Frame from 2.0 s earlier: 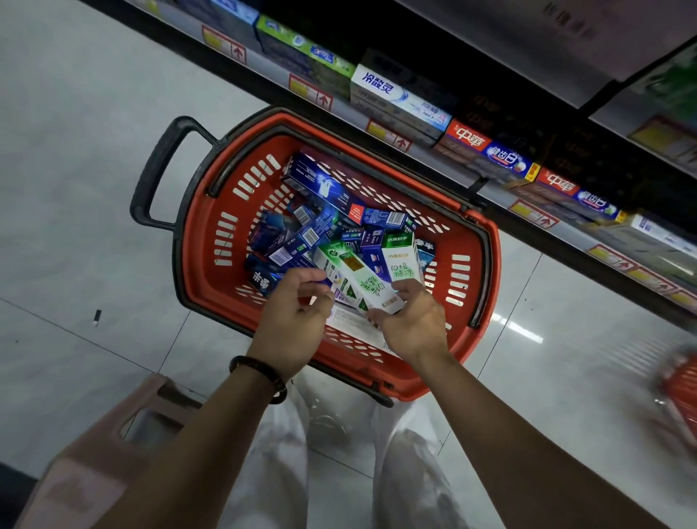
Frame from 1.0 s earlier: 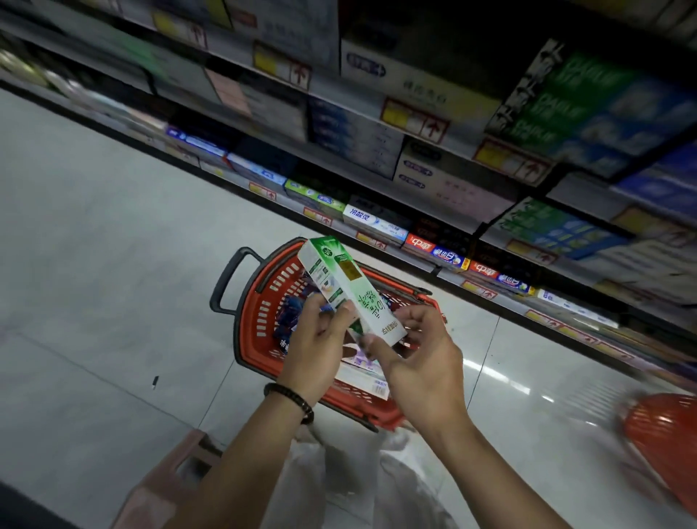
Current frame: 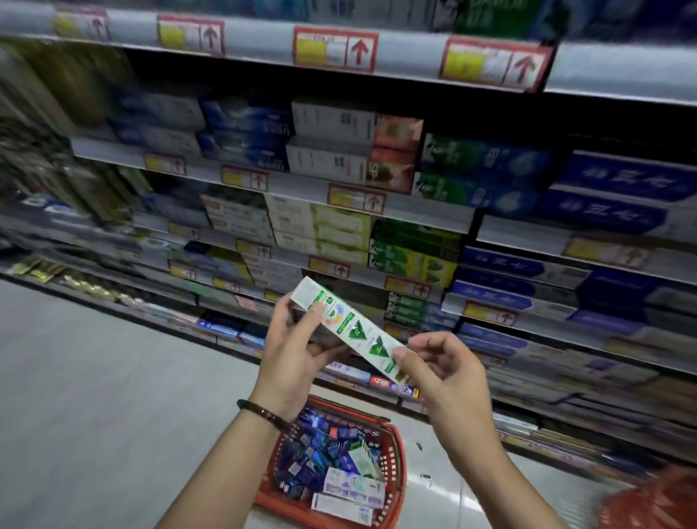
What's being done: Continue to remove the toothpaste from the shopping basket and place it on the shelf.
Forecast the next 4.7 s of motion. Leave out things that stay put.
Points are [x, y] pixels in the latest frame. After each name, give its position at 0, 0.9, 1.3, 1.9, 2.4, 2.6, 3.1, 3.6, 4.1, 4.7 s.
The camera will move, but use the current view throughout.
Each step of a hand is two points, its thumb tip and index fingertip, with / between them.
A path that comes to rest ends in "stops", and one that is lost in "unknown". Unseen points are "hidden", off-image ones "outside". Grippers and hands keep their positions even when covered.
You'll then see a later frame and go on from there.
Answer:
green and white toothpaste box: [353, 330] [465, 282] [509, 317] [696, 405] outside outside outside outside outside outside
left hand: [323, 310]/[319, 294] [388, 260]/[379, 255] [415, 284]/[411, 281] [546, 351]/[548, 345] outside outside outside outside outside outside
right hand: [395, 353]/[409, 350] [551, 337]/[565, 305] [635, 387]/[650, 342] outside outside outside outside outside outside outside

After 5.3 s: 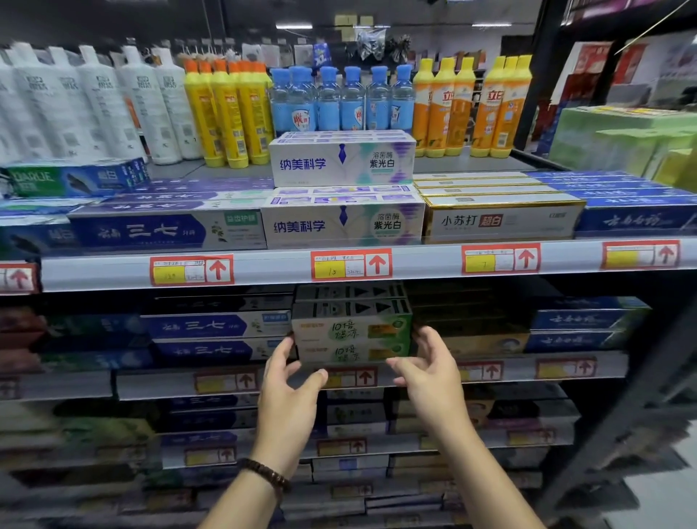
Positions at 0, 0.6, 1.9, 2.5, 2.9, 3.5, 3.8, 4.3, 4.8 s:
left hand: [320, 366]/[290, 330] [326, 364]/[291, 330] [319, 367]/[289, 330] [326, 374]/[295, 333] [327, 374]/[294, 333] [316, 372]/[286, 334] [299, 391]/[273, 348] [206, 449]/[189, 402] [68, 524]/[59, 479]
right hand: [390, 359]/[419, 324] [386, 357]/[413, 325] [385, 354]/[414, 323] [386, 354]/[415, 323] [386, 355]/[413, 322] [392, 361]/[418, 327] [373, 384]/[397, 348] [264, 444]/[287, 404] [188, 488]/[201, 445]

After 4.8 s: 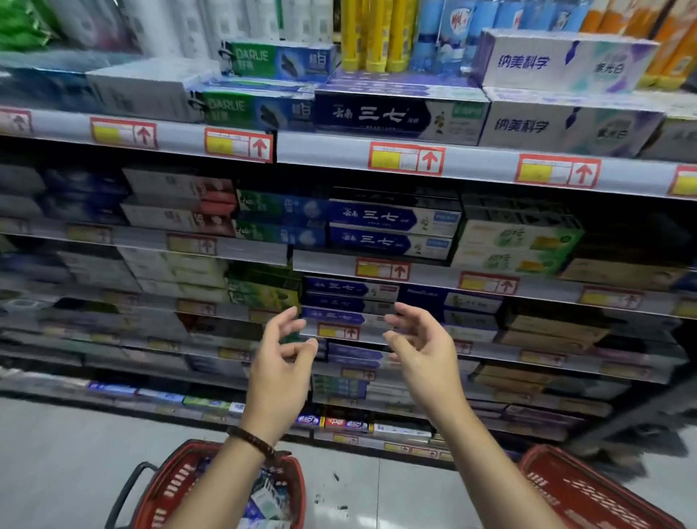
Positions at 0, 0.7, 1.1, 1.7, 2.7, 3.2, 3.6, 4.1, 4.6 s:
green and white toothpaste box: [267, 503] [267, 503] [267, 503] [267, 503] [267, 503] [265, 503] [265, 501] [261, 499] [250, 486]
left hand: [310, 338]/[297, 308] [180, 446]/[170, 423] [116, 462]/[110, 439] [119, 491]/[115, 471] [220, 517]/[215, 501] [229, 528]/[225, 515] outside/[228, 522] outside outside/[219, 520]
right hand: [390, 332]/[396, 305] [281, 411]/[278, 386] [219, 437]/[217, 412] [217, 467]/[215, 448] [244, 507]/[254, 484] [259, 498]/[270, 477] [258, 499]/[266, 479] [254, 493]/[257, 479] [251, 474]/[253, 464]

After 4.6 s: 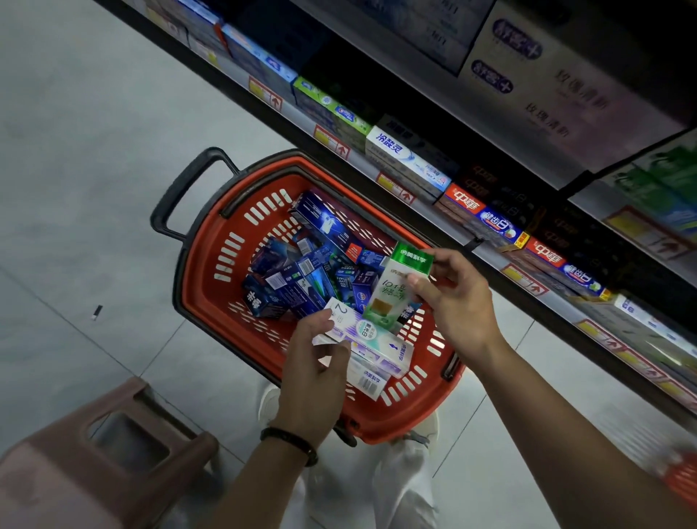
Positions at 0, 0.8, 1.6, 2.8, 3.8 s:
green and white toothpaste box: [395, 288] [416, 325] hidden hidden hidden
left hand: [341, 344]/[336, 320] [408, 292]/[406, 227] unknown
right hand: [415, 277]/[421, 258] [474, 246]/[481, 171] unknown

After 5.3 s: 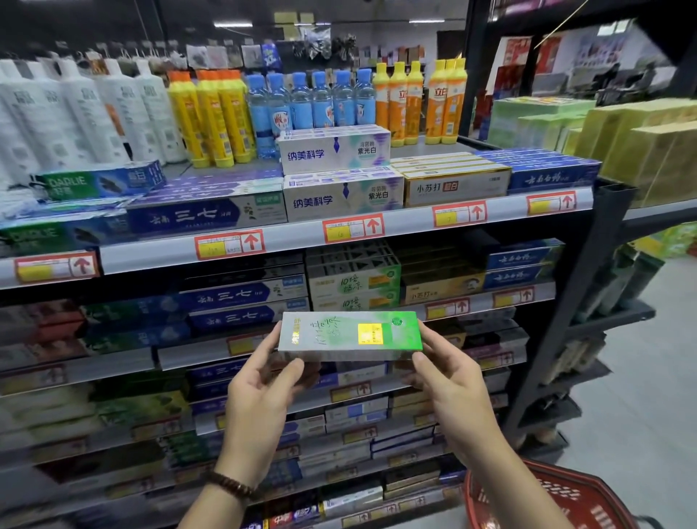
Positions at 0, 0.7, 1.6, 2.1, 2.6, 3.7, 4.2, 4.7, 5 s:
green and white toothpaste box: [351, 335] [354, 342] [349, 337] [342, 332] [343, 326] [368, 346] [355, 315] [356, 295] [355, 287]
left hand: [296, 362]/[285, 325] [296, 355]/[298, 350] [292, 348]/[290, 341] [279, 351]/[281, 338] [285, 346]/[282, 334] [359, 322]/[355, 305] [337, 301]/[329, 290] [330, 295]/[307, 275] [305, 288]/[298, 272]
right hand: [419, 356]/[416, 323] [425, 340]/[417, 332] [409, 348]/[410, 337] [405, 340]/[402, 332] [399, 329]/[406, 323] [382, 294]/[383, 278] [386, 345]/[389, 329] [401, 330]/[402, 312] [404, 308]/[405, 289]

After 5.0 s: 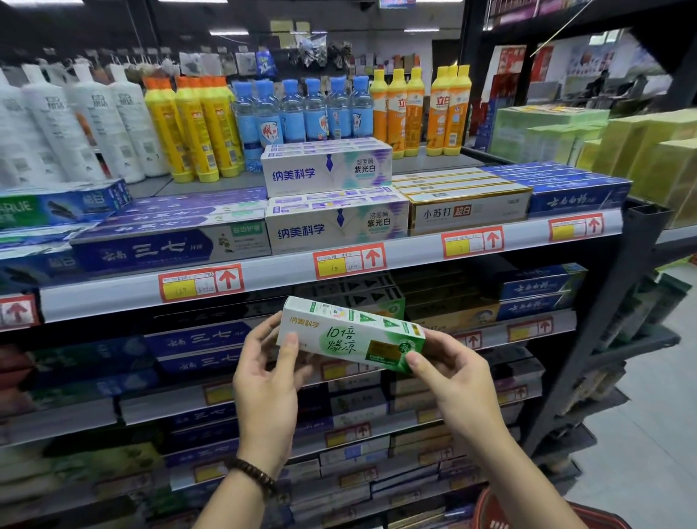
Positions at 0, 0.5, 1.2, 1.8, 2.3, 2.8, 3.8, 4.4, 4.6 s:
green and white toothpaste box: [352, 335] [353, 311] [356, 297] stops
left hand: [291, 339]/[282, 317] [296, 328]/[287, 310] [302, 318]/[288, 300] [303, 321]/[285, 305] [300, 320]/[292, 312] [299, 320]/[291, 313] [297, 318]/[288, 312] [282, 342]/[280, 341] [276, 365]/[275, 362]
right hand: [411, 358]/[411, 334] [410, 315]/[411, 299] [412, 295]/[409, 278] [401, 297]/[402, 282] [397, 297]/[402, 282] [403, 303]/[406, 289] [408, 301]/[411, 295] [403, 320]/[399, 315] [384, 335]/[380, 329]

